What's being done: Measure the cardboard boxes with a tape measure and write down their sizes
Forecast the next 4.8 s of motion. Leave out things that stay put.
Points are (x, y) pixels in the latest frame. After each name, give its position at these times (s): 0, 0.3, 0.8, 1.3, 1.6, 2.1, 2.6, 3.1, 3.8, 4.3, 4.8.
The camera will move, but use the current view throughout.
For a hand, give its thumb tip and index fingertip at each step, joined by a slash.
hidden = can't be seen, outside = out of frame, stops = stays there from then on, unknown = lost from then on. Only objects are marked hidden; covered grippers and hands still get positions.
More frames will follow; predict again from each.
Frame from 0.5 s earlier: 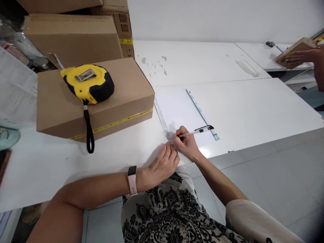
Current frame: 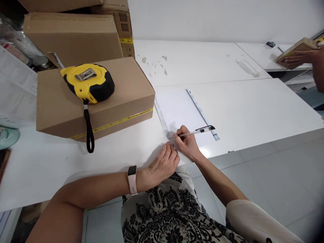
yellow and black tape measure: (89, 82) (89, 82) (89, 82) (89, 82) (89, 82) (89, 82) (92, 75) (148, 180) (114, 185) (24, 99) outside
black and clear pen: (194, 132) (193, 131) (194, 131) (194, 131) (200, 134) (181, 132) (185, 148) stops
left hand: (174, 161)/(176, 149) (173, 161)/(176, 149) (173, 161)/(175, 149) (174, 160)/(176, 149) (174, 161)/(176, 149) (156, 132)/(152, 120) (117, 80)/(86, 64) (101, 192)/(154, 147) (51, 192)/(117, 141) outside/(8, 63) outside
right hand: (173, 135)/(179, 137) (173, 135)/(179, 138) (173, 135)/(180, 137) (173, 135)/(180, 137) (175, 130)/(180, 133) (182, 129)/(177, 117) (179, 129)/(175, 122) (200, 133)/(179, 122) (178, 149)/(166, 147) (121, 88)/(121, 83) (148, 65)/(149, 58)

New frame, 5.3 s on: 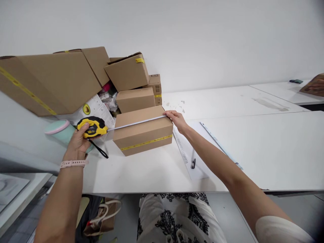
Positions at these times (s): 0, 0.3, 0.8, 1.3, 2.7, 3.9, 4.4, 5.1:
yellow and black tape measure: (92, 127) (92, 126) (92, 127) (89, 131) (164, 169) (153, 173) (119, 164) (88, 147)
left hand: (91, 122)/(91, 121) (93, 122)/(90, 123) (93, 124)/(87, 123) (90, 128)/(83, 125) (179, 180)/(145, 158) (161, 180)/(139, 166) (120, 170)/(115, 156) (83, 148)/(83, 137)
right hand: (166, 114)/(164, 115) (165, 117)/(162, 116) (165, 117)/(162, 116) (166, 117)/(162, 115) (154, 105)/(153, 104) (160, 102)/(162, 104) (183, 120)/(179, 123) (175, 127)/(176, 123)

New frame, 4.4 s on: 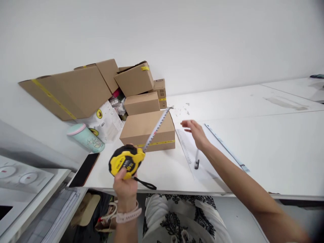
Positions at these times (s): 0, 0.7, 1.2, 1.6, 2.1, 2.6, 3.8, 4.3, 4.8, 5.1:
yellow and black tape measure: (126, 161) (100, 147) (128, 148) (145, 141) (158, 154) (156, 171) (143, 171) (128, 133) (127, 128) (127, 127)
long cardboard box with yellow tape: (148, 130) (150, 135) (149, 138) stops
left hand: (127, 165)/(123, 154) (98, 146)/(98, 137) (135, 146)/(127, 138) (153, 137)/(142, 133) (178, 149)/(154, 140) (182, 161)/(155, 147) (166, 160)/(141, 140) (137, 132)/(130, 124) (138, 128)/(126, 110) (140, 131)/(125, 112)
right hand: (184, 122)/(181, 125) (176, 129)/(178, 124) (167, 115)/(163, 111) (166, 115)/(159, 113) (166, 116)/(157, 115) (167, 117)/(157, 117) (186, 106)/(172, 100) (177, 108)/(168, 112) (193, 101)/(185, 102) (198, 138)/(196, 142)

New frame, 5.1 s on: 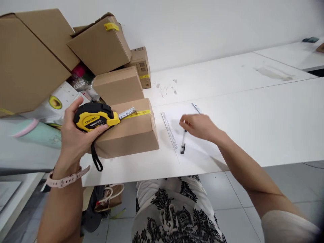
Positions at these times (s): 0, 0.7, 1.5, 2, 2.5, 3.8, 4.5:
black and clear pen: (184, 140) (204, 137) (197, 141) stops
right hand: (183, 122)/(181, 126) (190, 129)/(192, 133) (174, 140)/(178, 142) (174, 142)/(179, 145) (175, 144)/(180, 148) stops

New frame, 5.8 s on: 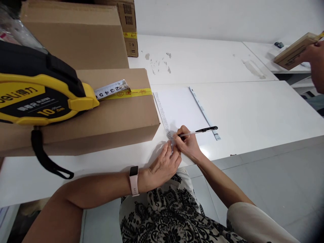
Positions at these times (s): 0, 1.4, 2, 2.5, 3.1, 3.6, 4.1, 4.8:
yellow and black tape measure: (40, 86) (40, 86) (40, 86) (40, 86) (41, 94) hidden hidden hidden
black and clear pen: (195, 132) (195, 132) (200, 138) (181, 137) hidden hidden hidden hidden
long cardboard box with yellow tape: (84, 114) (84, 114) (84, 114) (84, 114) (84, 114) (84, 114) (109, 132) (117, 136)
left hand: (176, 163)/(179, 149) (176, 163)/(180, 148) (177, 164)/(179, 150) (182, 169)/(178, 159) (52, 116)/outside unknown
right hand: (173, 136)/(179, 138) (174, 135)/(179, 137) (177, 129)/(178, 131) (181, 130)/(172, 119) (169, 137)/(172, 115) (156, 146)/(159, 118) (167, 151)/(166, 116) unknown

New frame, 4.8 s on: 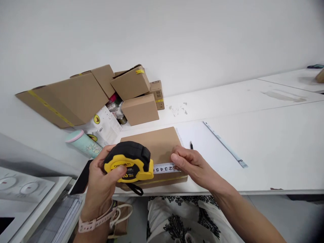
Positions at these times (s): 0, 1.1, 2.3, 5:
yellow and black tape measure: (129, 163) (100, 152) (87, 156) outside
left hand: (127, 163)/(121, 149) (93, 152)/(92, 145) (80, 158)/(82, 152) unknown
right hand: (172, 153)/(181, 169) (169, 138)/(168, 139) (163, 143)/(164, 145) (156, 130)/(161, 131)

